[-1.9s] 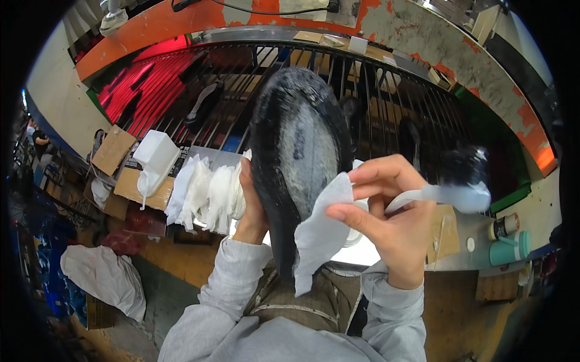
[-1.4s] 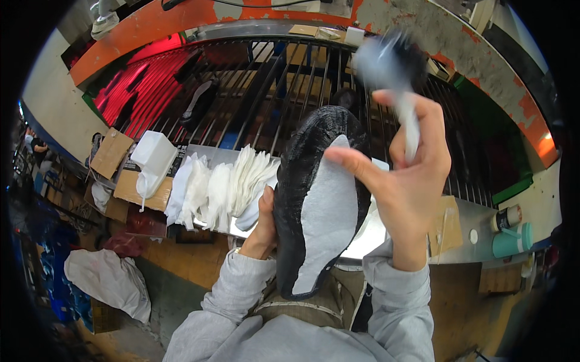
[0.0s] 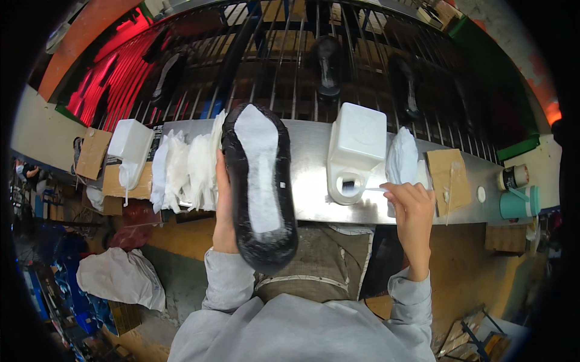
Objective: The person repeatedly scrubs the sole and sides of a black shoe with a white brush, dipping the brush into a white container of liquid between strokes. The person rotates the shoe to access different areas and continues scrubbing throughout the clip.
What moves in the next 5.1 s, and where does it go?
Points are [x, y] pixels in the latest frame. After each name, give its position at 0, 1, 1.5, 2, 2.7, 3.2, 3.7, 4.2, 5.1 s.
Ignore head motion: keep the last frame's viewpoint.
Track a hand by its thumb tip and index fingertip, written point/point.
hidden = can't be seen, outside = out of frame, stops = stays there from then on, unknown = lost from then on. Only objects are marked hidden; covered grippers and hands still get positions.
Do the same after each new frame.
black shoe on teal last: [259, 186] [245, 189] [298, 188] [302, 191] [234, 169] [217, 63] [239, 17] stops
white sole filler pad: [260, 167] [242, 181] [309, 188] [310, 194] [223, 147] [230, 53] [238, 13] stops
white brush with black bristles: [370, 189] [384, 183] [346, 204] [384, 155] [423, 204] [441, 181] [410, 154] [433, 167] [384, 188]
black shoe on teal last: [328, 67] [328, 67] [328, 67] [328, 67] [328, 67] [328, 67] [328, 67] [328, 67] [210, 146]
left hand: [219, 152]/[266, 143] [196, 169]/[232, 147] [216, 178]/[277, 165] [218, 180]/[274, 160] [223, 136]/[271, 133] [209, 59]/[226, 57] [189, 82]/[199, 107] [294, 52]/[283, 51] [165, 155]/[211, 109]
right hand: [387, 196]/[387, 183] [395, 190]/[395, 176] [363, 198]/[361, 175] [396, 168]/[405, 139] [414, 208]/[419, 191] [437, 190]/[438, 183] [408, 163]/[410, 156] [429, 175]/[432, 168] [400, 200]/[402, 189]

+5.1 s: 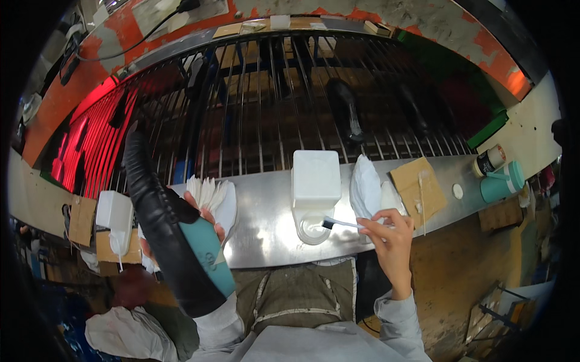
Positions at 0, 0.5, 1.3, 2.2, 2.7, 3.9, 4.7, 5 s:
white brush with black bristles: [349, 224] [335, 226] [290, 231] [331, 241] [332, 223] [295, 255] [308, 211] [322, 208]
black shoe on teal last: [177, 231] [159, 263] [226, 267] [213, 270] [160, 288] [237, 252] [263, 257] [269, 263]
left hand: [145, 236]/[174, 191] [145, 264]/[186, 216] [191, 282]/[228, 220] [167, 249]/[212, 218] [117, 282]/[168, 238] [274, 339]/[256, 234] [292, 342]/[272, 255] [295, 348]/[272, 256]
right hand: [367, 231]/[367, 221] [342, 232]/[345, 223] [311, 235]/[310, 213] [341, 252]/[342, 241] [345, 229]/[348, 219] [291, 267]/[305, 232] [311, 233]/[333, 197] [314, 226]/[337, 185]

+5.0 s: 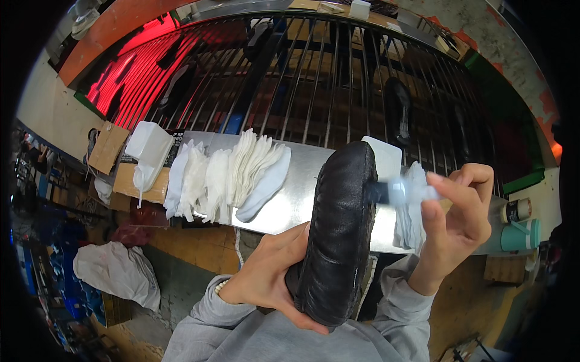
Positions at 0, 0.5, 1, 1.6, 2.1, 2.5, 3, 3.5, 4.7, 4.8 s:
white brush with black bristles: [412, 192] [393, 262] [390, 275] [378, 231] [369, 250] [375, 259] [386, 278] [392, 279] [346, 263] [341, 263]
black shoe on teal last: [337, 233] [333, 223] [325, 225] [307, 233] [285, 217] [294, 224] [272, 220] [287, 230] [287, 256] [285, 256]
left hand: [324, 330]/[338, 228] [320, 333]/[318, 193] [328, 337]/[313, 181] [295, 330]/[316, 214] [296, 314]/[298, 199] [305, 321]/[307, 203] [254, 271]/[254, 187] [266, 266]/[279, 175] [254, 197]/[312, 197] [256, 198]/[311, 195]
right hand: [398, 207]/[432, 175] [378, 266]/[405, 219] [379, 276]/[404, 237] [370, 249]/[384, 220] [361, 260]/[379, 224] [367, 256]/[390, 219] [374, 285]/[391, 247] [377, 283]/[392, 246] [342, 266]/[343, 226] [334, 267]/[335, 227]

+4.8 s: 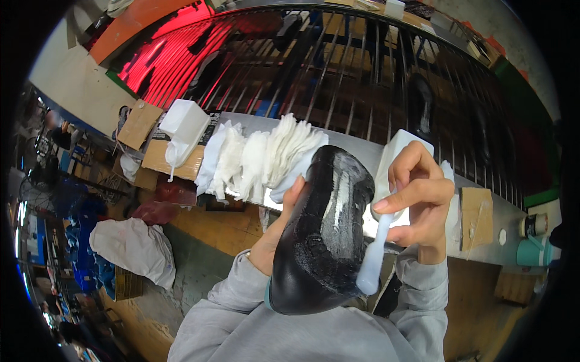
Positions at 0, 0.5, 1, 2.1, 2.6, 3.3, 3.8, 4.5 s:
white brush with black bristles: [380, 240] [382, 232] [374, 233] [479, 211] [427, 170] [396, 129] [422, 157] [408, 217]
black shoe on teal last: [322, 233] [322, 234] [319, 240] [332, 229] [339, 202] [343, 199] [329, 194] [218, 131]
left hand: [300, 173]/[351, 177] [289, 171]/[341, 181] [313, 184]/[358, 193] [307, 176]/[349, 182] [337, 212]/[318, 140] [310, 222]/[342, 167] [272, 178]/[310, 155] [218, 184]/[205, 83]
right hand: [372, 245]/[378, 203] [376, 236]/[384, 194] [368, 238]/[370, 197] [470, 245]/[426, 247] [433, 222]/[398, 198] [407, 166]/[390, 161] [429, 186]/[420, 193] [416, 226]/[422, 220]

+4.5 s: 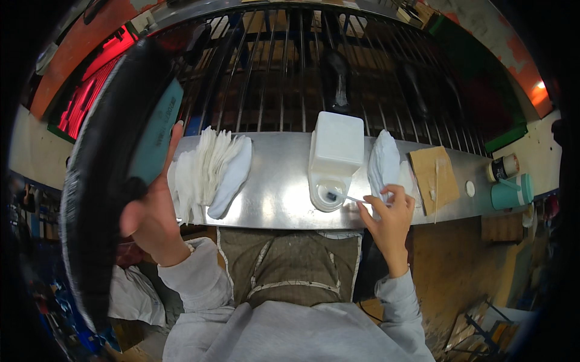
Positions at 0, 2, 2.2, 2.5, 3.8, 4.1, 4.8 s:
white brush with black bristles: [353, 199] [374, 218] [365, 228] [364, 244] [352, 228] [354, 250] [360, 253]
black shoe on teal last: [118, 176] [284, 204] [269, 190] [249, 184] [210, 190] [208, 191] [204, 194]
left hand: [121, 228]/[105, 131] [285, 230]/[283, 294] [280, 226]/[272, 284] [273, 224]/[258, 274] [257, 228]/[210, 232] [255, 227]/[209, 221] [224, 187]/[177, 177]
right hand: [366, 205]/[369, 198] [360, 215]/[396, 154] [354, 230]/[380, 172] [353, 245]/[372, 197] [337, 232]/[365, 184] [336, 252]/[361, 211] [339, 254]/[354, 217]

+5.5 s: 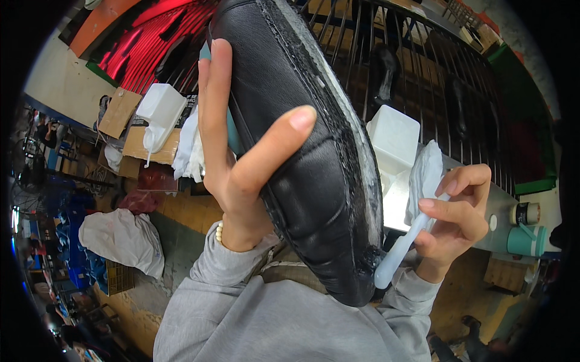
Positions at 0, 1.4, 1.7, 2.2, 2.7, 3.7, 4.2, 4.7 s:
white brush with black bristles: [408, 239] [411, 255] [407, 236] [387, 233] [363, 234] [372, 228] [457, 168] [456, 193]
black shoe on teal last: [304, 154] [327, 181] [333, 189] [328, 206] [324, 232] [285, 228] [262, 168] [310, 166]
white sole filler pad: hidden hidden hidden hidden hidden [454, 188] [435, 206] [445, 208]
left hand: [332, 138]/[298, 102] [330, 156]/[310, 97] [335, 166]/[320, 105] [337, 196]/[336, 133] [325, 228]/[351, 210] [242, 227]/[271, 171] [208, 154]/[277, 124] [295, 157]/[355, 154]
right hand: [392, 240]/[421, 204] [395, 259]/[423, 220] [388, 237]/[419, 197] [372, 233]/[405, 185] [357, 229]/[374, 180] [384, 231]/[384, 209] [442, 184]/[447, 183] [451, 188]/[454, 186]

